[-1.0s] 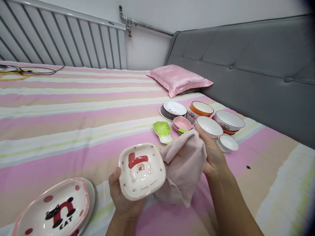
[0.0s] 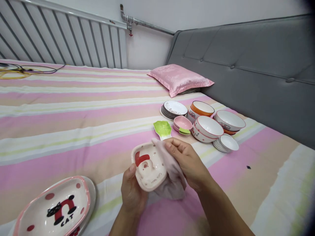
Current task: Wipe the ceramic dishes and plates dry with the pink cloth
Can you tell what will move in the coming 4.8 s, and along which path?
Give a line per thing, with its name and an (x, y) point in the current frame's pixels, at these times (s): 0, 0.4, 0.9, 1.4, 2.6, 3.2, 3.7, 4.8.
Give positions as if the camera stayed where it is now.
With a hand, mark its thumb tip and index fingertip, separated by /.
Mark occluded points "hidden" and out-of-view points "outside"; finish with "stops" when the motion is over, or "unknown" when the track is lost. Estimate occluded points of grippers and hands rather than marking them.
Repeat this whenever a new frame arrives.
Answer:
small white square bear dish: (149, 167) (146, 167) (146, 167) (144, 161) (153, 173) (154, 171) (154, 173) (150, 162)
pink cloth: (172, 173) (164, 177) (160, 170) (160, 169) (171, 179) (169, 177) (172, 181) (167, 180)
left hand: (136, 162)/(145, 158) (133, 161)/(143, 155) (135, 168)/(142, 153) (142, 158)/(141, 147) (147, 172)/(154, 165) (149, 168)/(154, 156) (149, 170)/(155, 159) (166, 178)/(139, 144)
right hand: (167, 142)/(162, 148) (161, 157)/(150, 151) (154, 160)/(158, 158) (157, 155)/(157, 151) (160, 156)/(165, 159) (168, 164)/(167, 161) (163, 157)/(166, 161) (150, 167)/(144, 155)

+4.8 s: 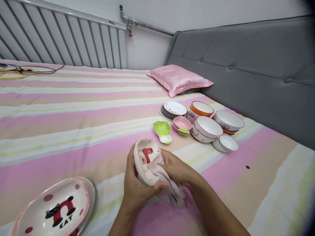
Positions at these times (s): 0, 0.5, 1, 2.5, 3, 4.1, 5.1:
small white square bear dish: (149, 163) (151, 166) (140, 159) (145, 162) (149, 164) (150, 182) (153, 158)
pink cloth: (166, 180) (171, 183) (165, 176) (169, 183) (169, 185) (171, 187) (170, 182)
left hand: (165, 179)/(138, 144) (161, 180)/(145, 147) (147, 165)/(140, 149) (147, 164)/(146, 150) (152, 171)/(143, 148) (133, 165)/(153, 159) (159, 169)/(145, 147)
right hand: (149, 168)/(144, 155) (155, 157)/(156, 157) (160, 153)/(163, 148) (161, 159)/(155, 158) (159, 153)/(162, 151) (156, 158)/(157, 158) (161, 150)/(162, 152)

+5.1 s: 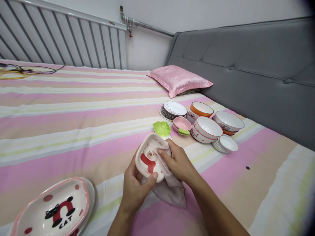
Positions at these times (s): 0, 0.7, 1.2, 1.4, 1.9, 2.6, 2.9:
small white square bear dish: (153, 158) (146, 154) (147, 162) (146, 165) (152, 173) stops
pink cloth: (170, 182) (167, 181) (170, 184) (170, 183) (174, 184) (165, 181) (163, 178)
left hand: (159, 169)/(145, 147) (151, 162)/(142, 150) (146, 167)/(145, 156) (143, 168)/(145, 165) (146, 171)/(150, 166) (143, 166)/(145, 171) (145, 168)/(149, 163)
right hand: (161, 151)/(162, 152) (159, 154)/(157, 149) (160, 152)/(159, 154) (158, 153)/(158, 152) (159, 151)/(159, 145) (157, 159)/(147, 155) (156, 161)/(147, 160)

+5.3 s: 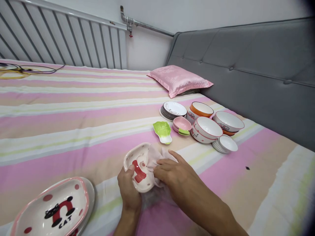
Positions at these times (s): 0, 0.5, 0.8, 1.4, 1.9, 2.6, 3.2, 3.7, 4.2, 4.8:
small white square bear dish: (142, 167) (139, 165) (140, 165) (153, 175) (152, 174) (150, 173) (152, 173) (153, 153) (148, 158) (160, 177)
pink cloth: (157, 169) (168, 179) (169, 172) (171, 191) (173, 191) (171, 187) (173, 191) (168, 181) (170, 176) (167, 179)
left hand: (135, 164)/(138, 165) (128, 163)/(133, 167) (129, 163)/(133, 163) (146, 166)/(150, 161) (144, 168)/(148, 164) (143, 169)/(146, 164) (143, 164)/(149, 156) (158, 165)/(152, 151) (143, 159)/(145, 153) (153, 168)/(152, 175)
right hand: (166, 176)/(164, 190) (178, 164)/(171, 171) (168, 144)/(165, 145) (156, 154)/(148, 146) (155, 154)/(156, 160) (157, 169)/(154, 161) (156, 155)/(157, 157) (164, 145)/(162, 148) (171, 137)/(164, 138) (156, 154)/(146, 143)

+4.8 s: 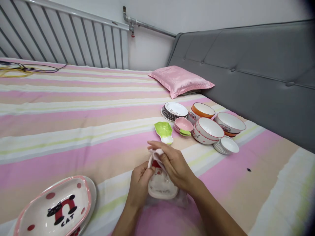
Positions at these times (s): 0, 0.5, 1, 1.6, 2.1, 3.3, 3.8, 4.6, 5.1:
small white square bear dish: (162, 176) (165, 185) (164, 183) (158, 173) (149, 170) (150, 159) (157, 174) (146, 165) (141, 162)
pink cloth: (170, 178) (162, 162) (162, 161) (178, 187) (170, 187) (167, 185) (174, 188) (167, 187) (164, 187)
left hand: (155, 167)/(154, 175) (158, 173)/(160, 178) (158, 172)/(158, 178) (150, 168)/(154, 165) (142, 168)/(143, 169) (137, 160)/(144, 153) (152, 159)/(160, 161) (129, 157)/(139, 151) (120, 163)/(134, 152)
right hand: (159, 153)/(149, 143) (166, 163)/(150, 155) (163, 162)/(157, 165) (160, 156)/(161, 159) (154, 153)/(153, 155) (157, 151)/(154, 152) (163, 157)/(166, 162) (153, 153)/(157, 161) (149, 159)/(148, 171)

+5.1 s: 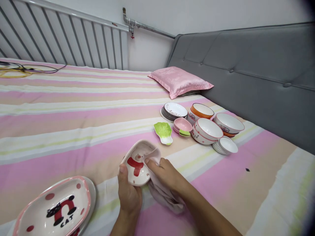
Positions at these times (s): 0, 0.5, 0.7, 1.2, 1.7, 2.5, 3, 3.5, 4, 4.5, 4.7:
small white square bear dish: (140, 163) (145, 161) (150, 166) (149, 171) (148, 170) (139, 165) (138, 161) (152, 161) (154, 170) (152, 169) (151, 168)
pink cloth: (163, 187) (165, 187) (168, 187) (170, 192) (168, 195) (163, 192) (160, 187) (168, 187) (172, 191) stops
left hand: (120, 163)/(133, 152) (123, 160)/(136, 150) (132, 155)/(145, 153) (139, 155)/(149, 152) (137, 155)/(146, 153) (123, 157)/(131, 150) (117, 159)/(129, 147) (135, 158)/(143, 147) (144, 156)/(153, 154) (141, 155)/(152, 153) (139, 153)/(149, 150)
right hand: (148, 159)/(147, 171) (152, 156)/(150, 165) (157, 156)/(165, 170) (157, 156)/(164, 156) (155, 153)/(153, 151) (153, 156)/(154, 158) (149, 158)/(145, 159) (162, 149)/(163, 153) (163, 155)/(166, 158) (161, 151)/(158, 154) (163, 148)/(156, 147)

